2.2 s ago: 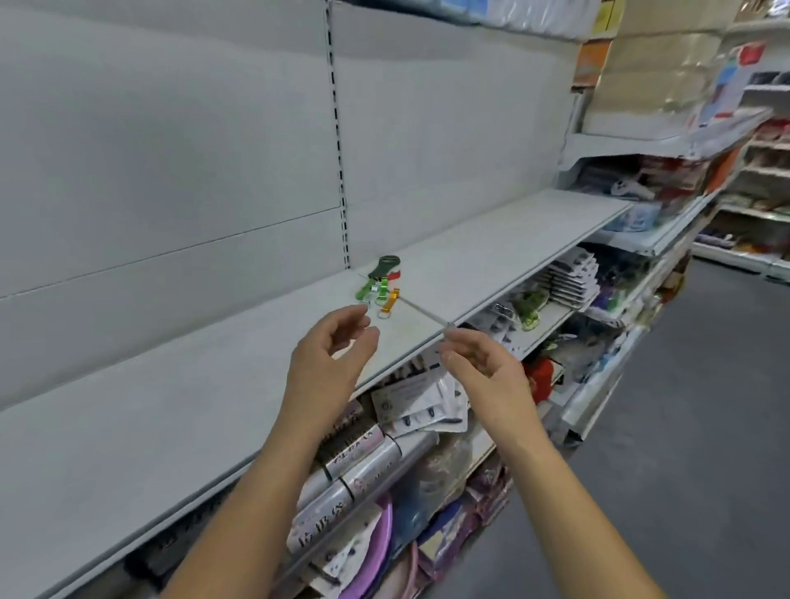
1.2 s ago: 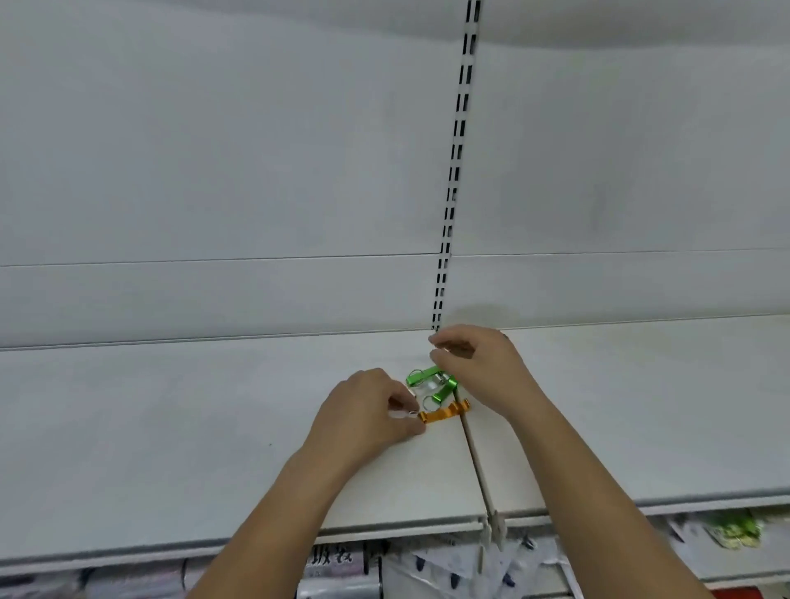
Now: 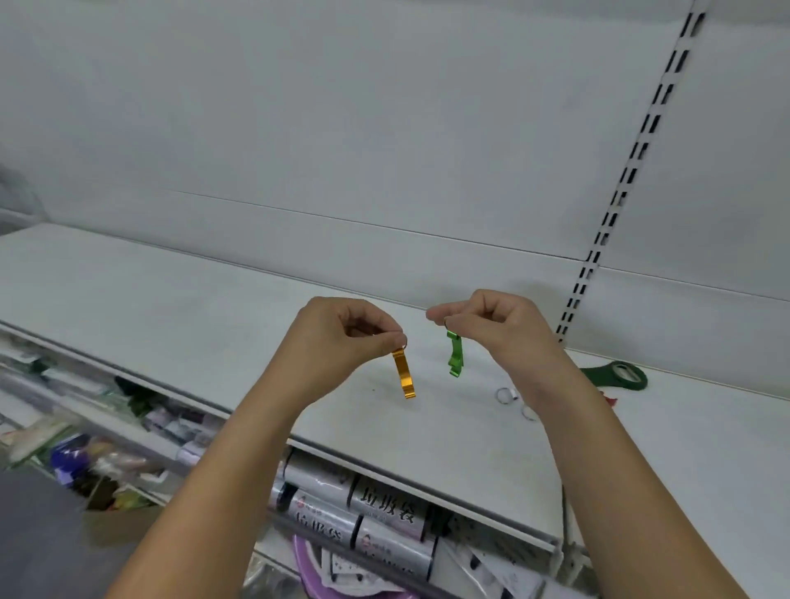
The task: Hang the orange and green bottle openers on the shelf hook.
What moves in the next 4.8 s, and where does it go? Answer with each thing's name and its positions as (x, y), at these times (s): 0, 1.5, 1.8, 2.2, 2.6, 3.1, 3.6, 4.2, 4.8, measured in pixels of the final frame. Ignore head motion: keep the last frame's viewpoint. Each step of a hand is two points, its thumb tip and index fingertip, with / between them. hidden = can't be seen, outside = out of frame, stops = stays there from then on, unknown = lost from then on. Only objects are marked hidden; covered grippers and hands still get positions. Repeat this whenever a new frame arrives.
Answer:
orange keychain bottle opener: (404, 372) outside outside outside outside outside outside outside outside
green keychain bottle opener: (456, 353) outside outside outside outside outside outside outside outside
left hand: (402, 339)/(399, 339) outside outside outside outside outside outside outside outside
right hand: (451, 326)/(463, 335) outside outside outside outside outside outside outside outside

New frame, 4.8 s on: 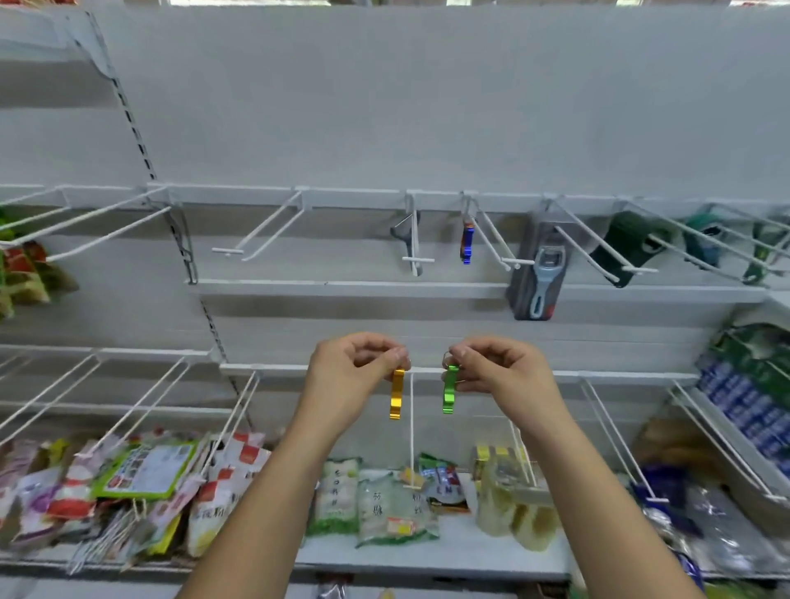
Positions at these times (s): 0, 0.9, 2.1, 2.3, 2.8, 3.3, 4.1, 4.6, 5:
orange keychain bottle opener: (396, 393) (449, 358) (447, 348) (441, 344) (422, 333) (421, 337) (491, 323) (508, 303) (515, 300)
green keychain bottle opener: (449, 388) (508, 305) (495, 292) (481, 272) (470, 249) stops
left hand: (401, 350)/(402, 349) (450, 329)/(453, 325) (444, 323)/(447, 321) (439, 321)/(443, 318) (423, 316)/(426, 312) (424, 317)/(426, 314) (486, 292)/(487, 286) (502, 268)/(501, 259) (496, 265)/(502, 256)
right hand: (460, 350)/(452, 351) (531, 266)/(520, 264) (504, 256)/(495, 252) (496, 240)/(486, 237) (478, 220)/(475, 219) (484, 226)/(486, 227) (506, 321)/(501, 313) (501, 333)/(499, 324) (504, 336)/(503, 326)

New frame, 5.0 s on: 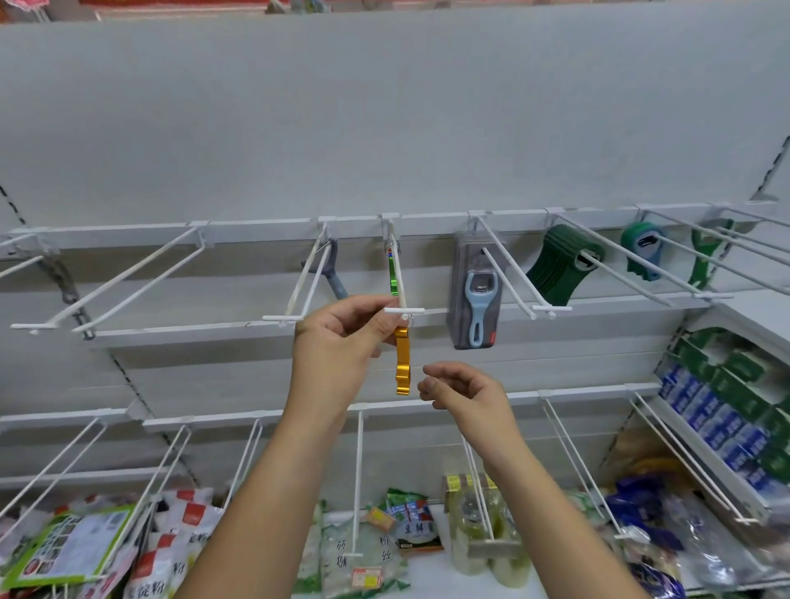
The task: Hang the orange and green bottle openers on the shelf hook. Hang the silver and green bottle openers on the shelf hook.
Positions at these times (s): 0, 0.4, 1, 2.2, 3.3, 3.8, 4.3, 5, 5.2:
orange keychain bottle opener: (402, 361) (410, 352) (390, 294) (439, 311) hidden hidden hidden hidden hidden
left hand: (394, 309)/(399, 298) (389, 309)/(395, 298) (386, 259)/(390, 254) (488, 505)/(481, 464) unknown
right hand: (427, 382)/(426, 370) (439, 382)/(432, 370) (462, 387)/(454, 375) (577, 490)/(574, 460) unknown

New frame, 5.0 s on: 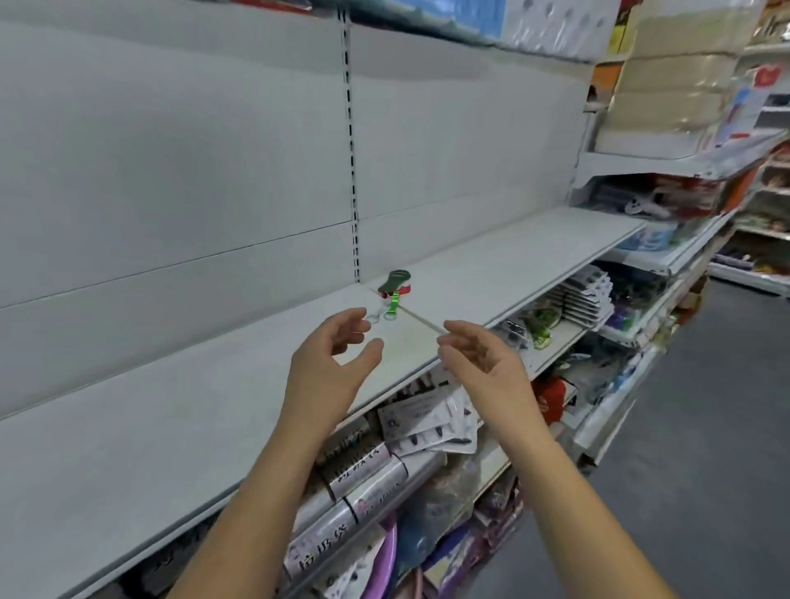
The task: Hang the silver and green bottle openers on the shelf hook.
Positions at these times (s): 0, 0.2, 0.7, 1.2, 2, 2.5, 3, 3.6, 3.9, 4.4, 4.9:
silver keychain bottle opener: (380, 311) (380, 311) (380, 311) (375, 309) (373, 308) (363, 310) (336, 322) (230, 425) outside hidden hidden
green keychain bottle opener: (394, 304) (394, 304) (394, 304) (390, 304) (393, 302) (385, 308) (368, 312) (273, 423) outside hidden hidden
left hand: (376, 344)/(368, 313) (376, 315)/(361, 289) (381, 312)/(352, 296) (378, 306)/(370, 311) (370, 308)/(363, 308) (353, 314)/(349, 309) (325, 305)/(324, 306) (213, 408)/(200, 405) outside unknown
right hand: (442, 348)/(443, 324) (420, 310)/(421, 291) (395, 307)/(386, 289) (387, 306)/(376, 300) (387, 307)/(389, 297) (381, 307)/(378, 305) (361, 292)/(362, 294) (266, 399)/(269, 401) outside unknown

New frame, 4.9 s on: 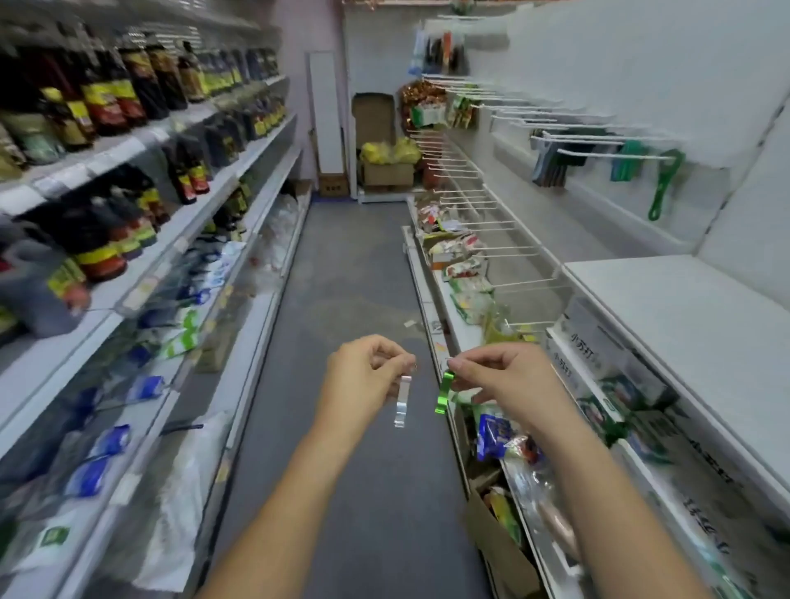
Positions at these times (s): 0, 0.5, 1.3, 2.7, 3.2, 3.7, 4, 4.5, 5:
silver keychain bottle opener: (402, 401) (395, 293) (352, 192) (419, 143) (452, 142) (464, 142) (461, 140) stops
green keychain bottle opener: (444, 392) (415, 282) (371, 187) (421, 138) (452, 137) (459, 129) (455, 127) (457, 111) (463, 111)
left hand: (409, 359)/(406, 365) (382, 270)/(387, 271) (358, 180)/(358, 179) (426, 134)/(426, 134) (463, 133)/(462, 133) (475, 131)/(476, 132) (472, 129)/(473, 129) stops
right hand: (450, 361)/(450, 363) (419, 262)/(417, 264) (376, 179)/(374, 179) (434, 137)/(431, 138) (468, 138)/(466, 138) (475, 130)/(475, 132) (472, 127)/(471, 128) (475, 106)/(476, 109) (482, 107)/(479, 108)

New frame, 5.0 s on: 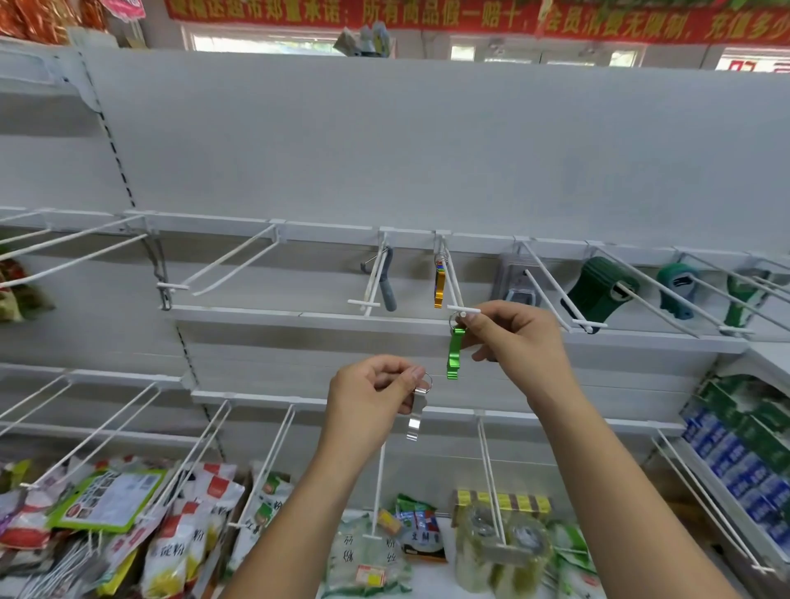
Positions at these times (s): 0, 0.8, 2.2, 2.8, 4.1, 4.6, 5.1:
silver keychain bottle opener: (416, 414) (410, 411) (438, 395) (445, 355) (443, 286) stops
green keychain bottle opener: (454, 352) (446, 317) (446, 288) (446, 288) hidden hidden hidden
left hand: (416, 369)/(418, 369) (411, 369)/(414, 369) (443, 355)/(443, 352) (438, 312)/(441, 311) (440, 278)/(444, 273) (432, 274)/(433, 271) (478, 427)/(470, 403)
right hand: (469, 313)/(458, 318) (459, 285)/(450, 291) (467, 385)/(461, 379) (473, 392)/(464, 384) (512, 399)/(502, 392) (535, 399)/(525, 390) (564, 448)/(560, 430)

